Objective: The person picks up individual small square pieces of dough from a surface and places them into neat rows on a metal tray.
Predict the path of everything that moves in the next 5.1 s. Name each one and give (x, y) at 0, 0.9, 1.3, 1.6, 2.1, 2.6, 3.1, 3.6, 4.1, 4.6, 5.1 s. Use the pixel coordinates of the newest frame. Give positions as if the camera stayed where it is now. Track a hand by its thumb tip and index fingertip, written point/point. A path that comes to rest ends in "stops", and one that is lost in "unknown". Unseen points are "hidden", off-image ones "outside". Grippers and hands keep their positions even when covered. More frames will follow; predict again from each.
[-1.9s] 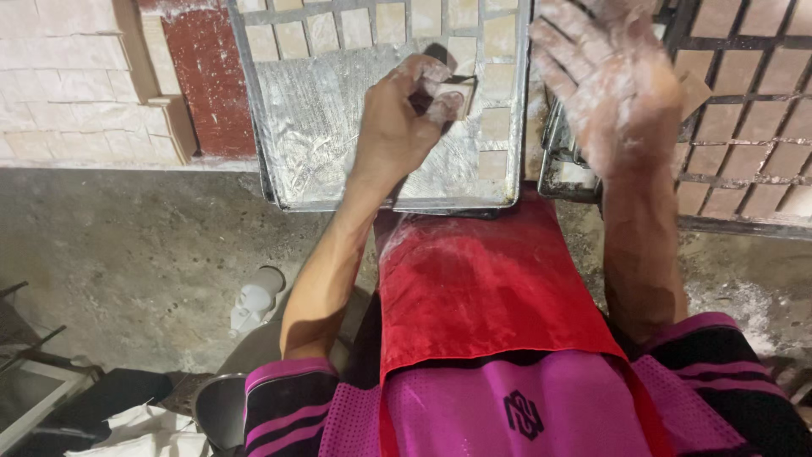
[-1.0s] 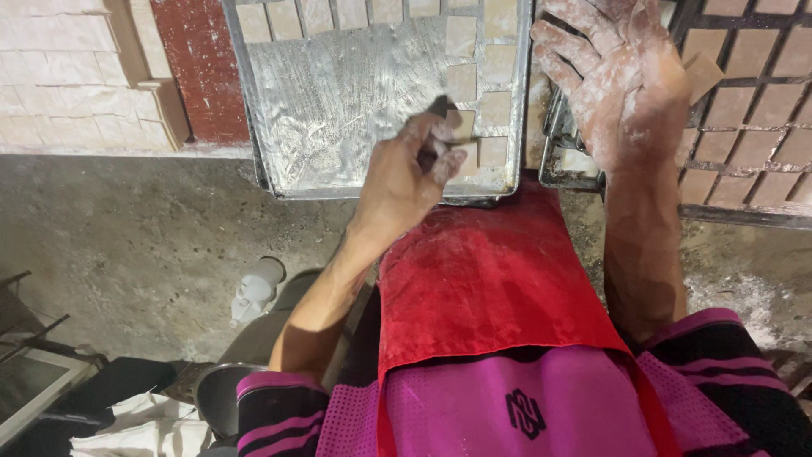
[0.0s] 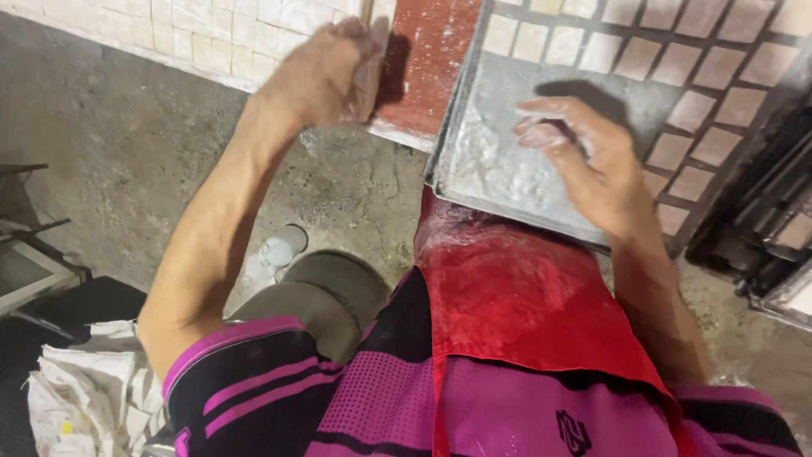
stack of dough squares: hidden (468, 30) (444, 19) (552, 107) (555, 81) (550, 74) (563, 63) (532, 59) (501, 62) (489, 63) (473, 62)
thin stack of dough squares: hidden hidden hidden hidden hidden (718, 114) (766, 111) (751, 109) (755, 104) (745, 101) (724, 98)
left hand: (348, 103)/(375, 58) (438, 105)/(455, 75) (441, 55)/outside (540, 126)/(562, 48) (573, 111)/(560, 60) (565, 85)/(560, 47) (579, 74)/(566, 35) (547, 69)/(529, 54) (514, 67)/(502, 60) (501, 62)/(488, 57) (478, 62)/(470, 43)
right hand: (542, 132)/(524, 113) (439, 175)/(423, 116) (444, 173)/(429, 120) (585, 88)/(561, 48) (618, 56)/(569, 33) (769, 95)/(713, 85) outside/(806, 44) outside/(784, 54) outside/(779, 54) outside/(772, 46) (808, 87)/(744, 62)

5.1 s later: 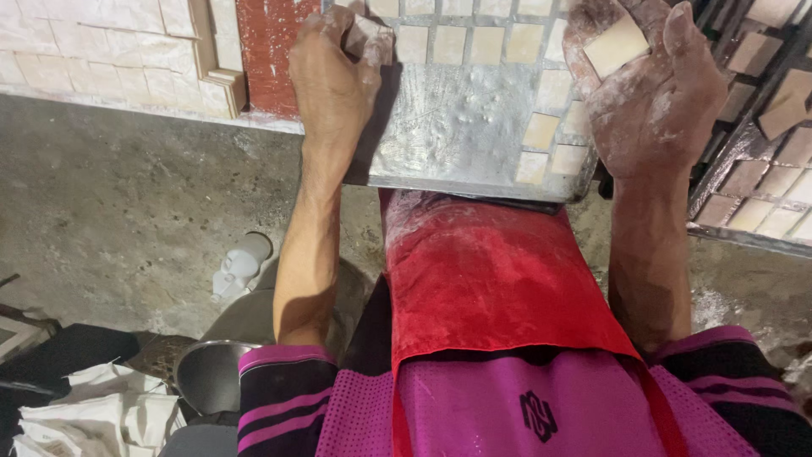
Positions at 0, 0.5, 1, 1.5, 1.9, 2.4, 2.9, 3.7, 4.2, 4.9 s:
stack of dough squares: (369, 39) (347, 42) (472, 81) (458, 121) hidden hidden hidden hidden hidden hidden
thin stack of dough squares: (615, 46) (624, 44) (653, 42) (570, 68) (449, 79) (450, 89) (428, 88) hidden hidden hidden
stack of dough squares: hidden hidden (205, 88) (205, 88) (205, 88) (205, 88) (205, 88) (302, 123) (427, 85) (412, 71)
left hand: (374, 38)/(361, 20) (337, 28)/(328, 15) (471, 77)/(464, 50) (456, 109)/(442, 101) (450, 88)/(448, 60) (447, 84)/(440, 78) (413, 83)/(412, 80) (304, 113)/(335, 73) (459, 113)/(425, 25) (417, 85)/(405, 52)
right hand: (689, 24)/(630, 3) (695, 32)/outside (723, 36)/(674, 12) (647, 29)/outside (590, 39)/(530, 7) (671, 28)/outside (665, 21)/outside (440, 108)/(426, 91) (495, 46)/(449, 40) (573, 47)/(539, 33)

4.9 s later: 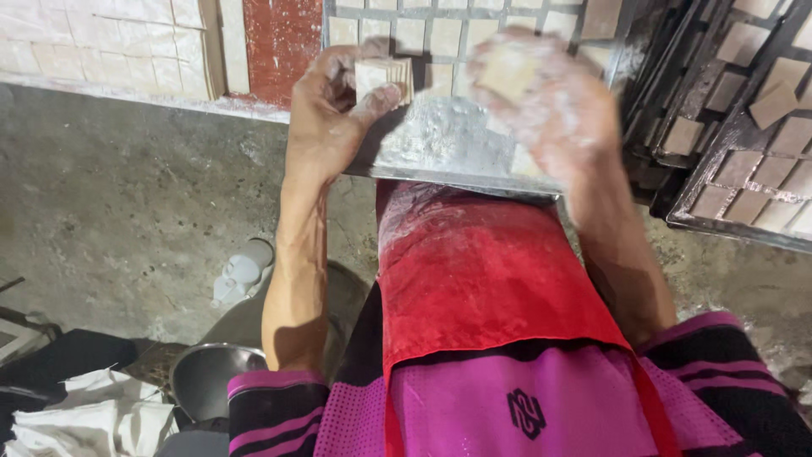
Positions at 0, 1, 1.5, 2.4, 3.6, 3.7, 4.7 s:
stack of dough squares: (383, 81) (374, 77) (351, 75) (476, 143) (446, 129) (436, 111) hidden
thin stack of dough squares: (510, 71) (600, 54) (597, 48) (620, 50) (596, 48) (596, 51) (443, 97)
left hand: (397, 93)/(385, 62) (374, 81)/(363, 75) (350, 79)/(340, 77) (459, 149)/(451, 119) (419, 134)/(427, 122) (416, 122)/(414, 107) (463, 108)/(442, 79)
right hand: (542, 57)/(512, 45) (661, 44)/(615, 10) (655, 41)/(610, 6) (688, 48)/(648, 16) (658, 41)/(624, 13) (655, 44)/(616, 16) (512, 60)/(470, 33)

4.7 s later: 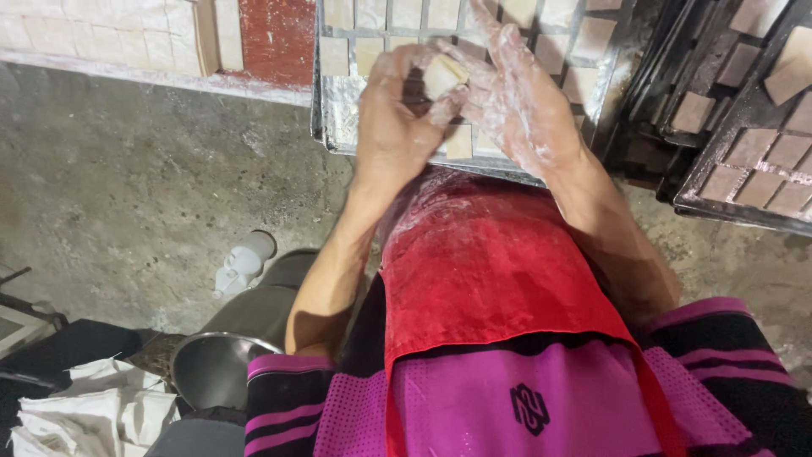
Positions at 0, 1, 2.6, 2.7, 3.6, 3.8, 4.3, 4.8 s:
thin stack of dough squares: (443, 77) (406, 92) hidden hidden hidden hidden hidden hidden
strip of dough squares: (228, 34) (228, 34) (228, 34) (228, 34) (278, 41) (270, 44) (322, 6) (311, 12)
left hand: (464, 90)/(443, 58) (402, 91)/(400, 85) unknown
right hand: (516, 37)/(472, 9) (587, 22)/outside (543, 36)/(520, 10) (539, 30)/(513, 8) (309, 25)/(308, 23) (301, 31)/(311, 35) outside (348, 14)/(335, 5)

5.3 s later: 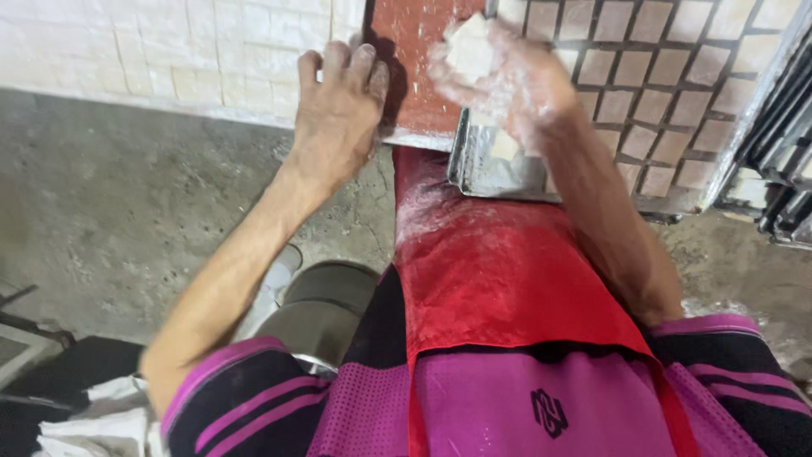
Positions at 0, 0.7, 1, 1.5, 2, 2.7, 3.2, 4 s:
strip of dough squares: (469, 48) (597, 42) (587, 52) (562, 62) (525, 77) (459, 77) (501, 74) (449, 80)
small bunch of dough squares: (370, 89) (415, 137) (442, 155) (443, 155) hidden hidden hidden hidden
left hand: (362, 107)/(373, 65) (389, 143)/(411, 124) (425, 158)/(445, 144) (437, 151)/(448, 126) (443, 125)/(441, 102) (443, 101)/(428, 85) (403, 150)/(424, 128) (430, 99)/(425, 92)
right hand: (499, 34)/(456, 40) (636, 35)/(591, 23) (626, 42)/(592, 12) (596, 49)/(552, 46) (554, 75)/(521, 50) (475, 87)/(459, 56) (517, 73)/(497, 53) (477, 79)/(450, 53)

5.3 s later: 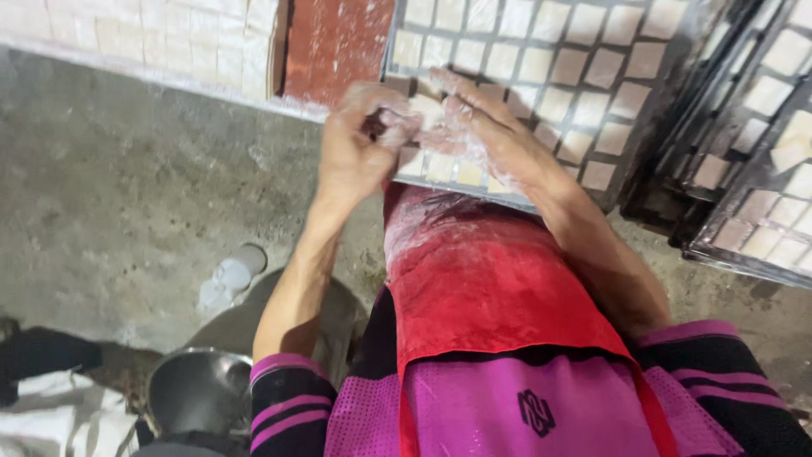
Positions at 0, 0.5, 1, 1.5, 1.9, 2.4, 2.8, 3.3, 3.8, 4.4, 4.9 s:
metal baking tray with dough squares: (533, 66) (533, 66) (533, 66) (533, 66) (533, 66) (533, 66) (533, 66) (526, 32) outside outside outside
single dough square: (792, 152) (792, 152) (792, 152) (754, 154) (724, 168) (723, 159) (745, 155) (783, 147) (783, 147) hidden hidden
left hand: (410, 119)/(399, 102) (484, 134)/(482, 58) outside (368, 37)/(336, 3) (369, 50)/(353, 29) (379, 55)/(369, 48) (351, 48)/(350, 34) (370, 118)/(362, 98) (360, 100)/(344, 98) outside unknown
right hand: (455, 105)/(432, 73) (497, 119)/(544, 54) (536, 12)/outside (734, 156)/(743, 151) (708, 163)/(714, 167) (700, 165)/(695, 161) (721, 160)/(731, 150) (584, 141)/(624, 122) (611, 111)/(603, 126) (734, 202)/(690, 179) (744, 201)/(677, 180)

